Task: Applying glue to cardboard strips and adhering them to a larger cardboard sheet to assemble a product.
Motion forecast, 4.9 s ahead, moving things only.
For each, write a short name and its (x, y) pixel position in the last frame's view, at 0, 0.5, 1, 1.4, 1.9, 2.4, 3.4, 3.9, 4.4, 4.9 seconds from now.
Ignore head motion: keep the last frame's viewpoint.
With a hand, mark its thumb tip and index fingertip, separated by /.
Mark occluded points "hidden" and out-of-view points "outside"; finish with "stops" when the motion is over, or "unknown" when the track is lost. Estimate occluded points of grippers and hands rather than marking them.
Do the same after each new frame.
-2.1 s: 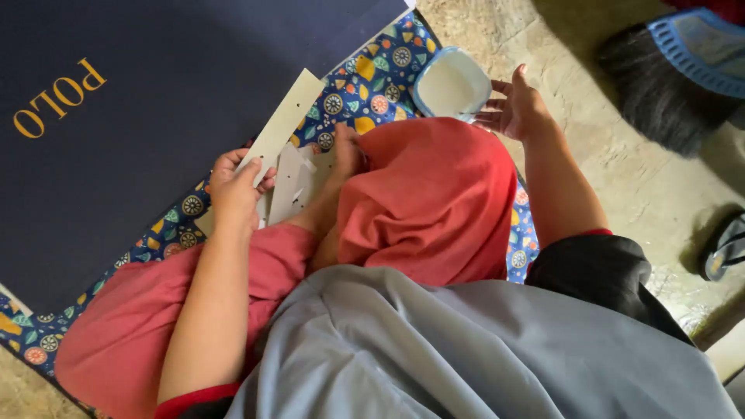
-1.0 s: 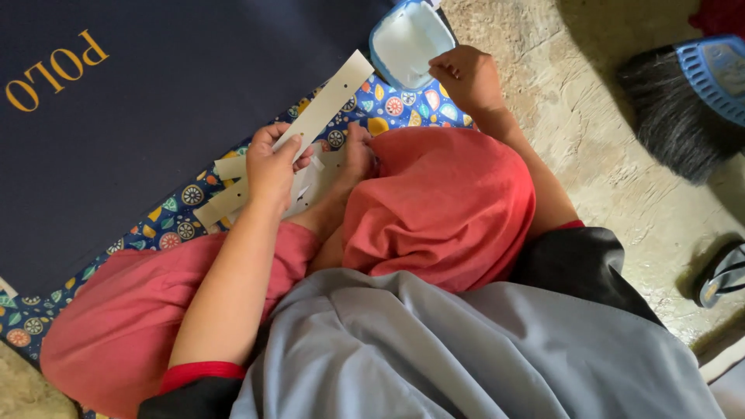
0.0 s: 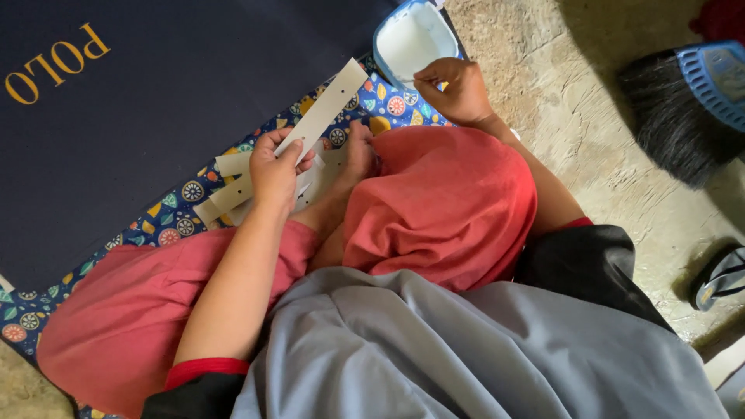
white cardboard strip with holes: (320, 112) (318, 115) (316, 116) (309, 107) (278, 96) (237, 131) (217, 128) (242, 118) (227, 124) (218, 129)
small glue brush: (412, 80) (420, 68) (423, 79) (441, 87) (322, 111) (260, 137) (269, 138) (245, 187) (251, 156) (276, 141)
left hand: (298, 140)/(293, 134) (296, 142)/(291, 134) (296, 143)/(290, 135) (282, 135)/(277, 127) (235, 149)/(232, 125) (203, 186)/(193, 164) (196, 183)/(184, 162) (214, 181)/(201, 158) (205, 188)/(191, 167) (197, 190)/(183, 170)
right hand: (416, 78)/(415, 79) (441, 59)/(439, 63) (440, 79)/(438, 82) (457, 83)/(461, 93) (350, 91)/(349, 101) (284, 132)/(281, 140) (311, 158)/(306, 165) (259, 214)/(269, 218) (271, 184)/(288, 193) (307, 163)/(304, 170)

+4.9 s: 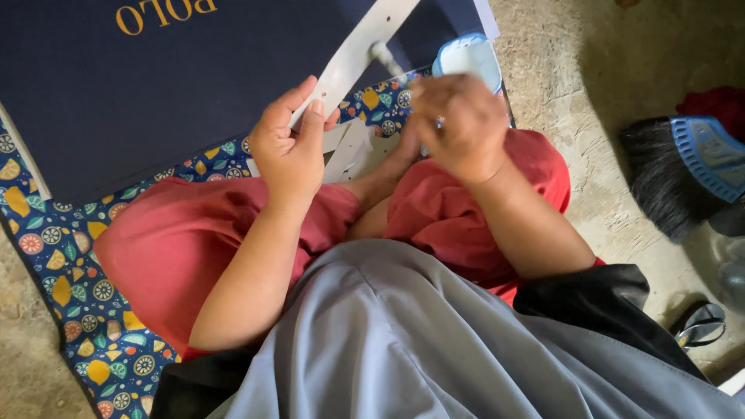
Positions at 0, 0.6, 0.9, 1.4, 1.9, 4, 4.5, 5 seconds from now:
white cardboard strip with holes: (354, 56) (369, 61) (359, 52) (358, 47) (413, 58) outside outside (298, 54)
small glue brush: (399, 73) (407, 44) (368, 104) (448, 62) hidden hidden hidden hidden
large navy POLO cardboard sheet with pale back: (207, 70) (207, 70) (207, 70) (207, 70) (207, 70) (97, 37) (158, 86) (191, 92)
left hand: (316, 104)/(312, 84) (327, 105)/(327, 84) (319, 96)/(317, 73) (322, 87)/(317, 69) (372, 82)/(377, 65) (138, 58)/(134, 48) (195, 132)/(184, 134) (208, 150)/(187, 159)
right hand: (420, 96)/(418, 99) (422, 74)/(414, 68) (384, 143)/(377, 141) (481, 65)/(472, 60) (506, 102)/(498, 74) (358, 48)/(338, 24) (298, 43)/(299, 28) (316, 91)/(328, 70)

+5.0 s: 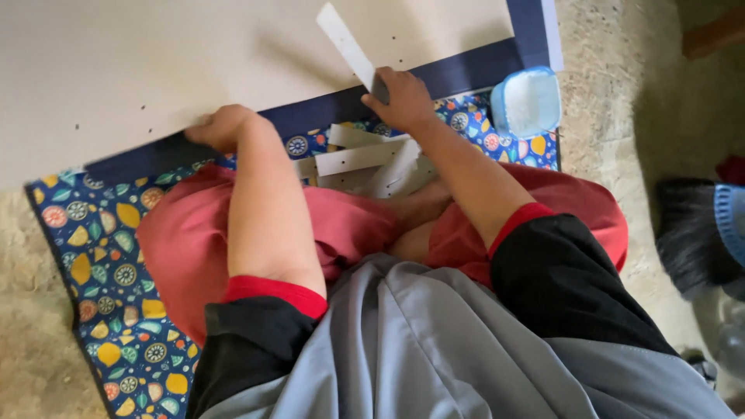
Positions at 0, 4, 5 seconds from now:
white cardboard strip with holes: (353, 52) (391, 82) (401, 71)
large navy POLO cardboard sheet with pale back: (221, 64) (241, 95) (241, 95)
left hand: (239, 136)/(215, 142) (351, 90)/(372, 54) (331, 96)/(317, 42)

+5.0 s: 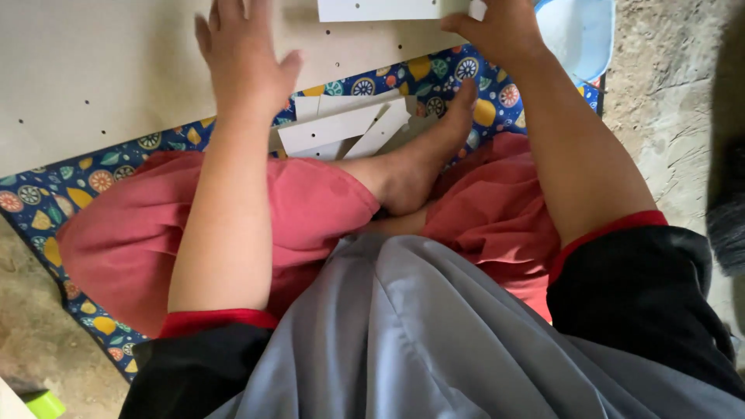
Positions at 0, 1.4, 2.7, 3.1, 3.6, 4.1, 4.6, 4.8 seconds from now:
white cardboard strip with holes: (393, 6) (368, 63) stops
left hand: (296, 54)/outside (324, 81)/(312, 63) (317, 81)/(312, 64) (319, 81)/(311, 65) (320, 82)/(310, 65) (320, 82)/(312, 65) (327, 96)/(310, 51) (330, 94)/(316, 60)
right hand: (444, 21)/outside (413, 67)/(413, 30) (416, 56)/(416, 34) (416, 53)/(416, 34) stops

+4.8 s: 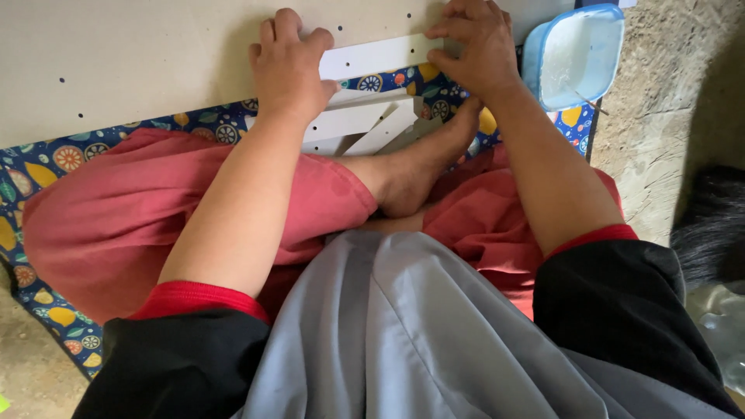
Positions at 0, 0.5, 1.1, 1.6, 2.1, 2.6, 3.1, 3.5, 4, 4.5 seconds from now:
white cardboard strip with holes: (377, 56) (379, 54) (379, 54) (375, 49) (373, 50) (373, 52) (373, 51) (376, 54) (385, 55) (394, 65)
left hand: (335, 85)/(324, 48) (332, 78)/(322, 34) (329, 81)/(326, 62) (329, 78)/(327, 55) (332, 75)/(326, 53) (333, 75)/(327, 53) (330, 72)/(325, 55) (330, 78)/(327, 52) (331, 75)/(322, 28) (369, 128)/(370, 100)
right hand: (432, 51)/(432, 33) (433, 51)/(435, 27) (433, 50)/(434, 30) (391, 69)/(377, 52) (403, 76)/(381, 49) (406, 79)/(382, 52) (403, 76)/(381, 48) (411, 60)/(397, 40) (393, 126)/(389, 85) (408, 112)/(409, 103)

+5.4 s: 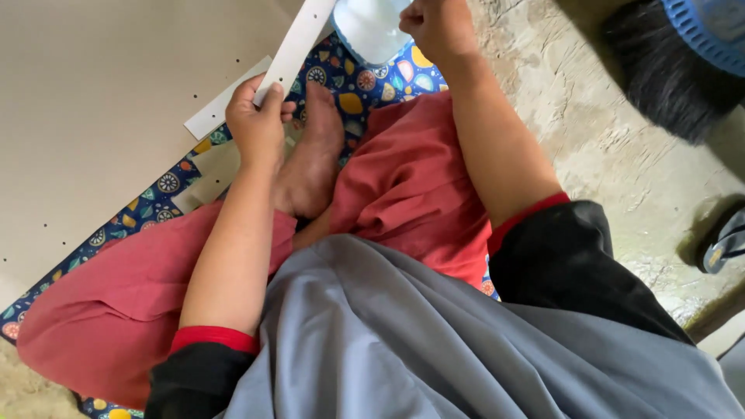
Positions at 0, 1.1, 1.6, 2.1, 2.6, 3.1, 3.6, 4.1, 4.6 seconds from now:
small glue brush: hidden (335, 38) (344, 11) (324, 40) (290, 72) (336, 21) (307, 61) (332, 24) (333, 24)
left hand: (277, 84)/(274, 73) (258, 87)/(252, 64) (269, 88)/(270, 66) (268, 89)/(266, 67) (266, 86)/(260, 63) (260, 87)/(259, 64) stops
right hand: (403, 21)/(404, 18) (360, 19)/(357, 19) (370, 7)/(373, 4) (347, 39)/(339, 43) (312, 77)/(308, 77) (364, 15)/(363, 20) (331, 64)/(327, 63) (361, 21)/(355, 22) (358, 25)/(355, 30)

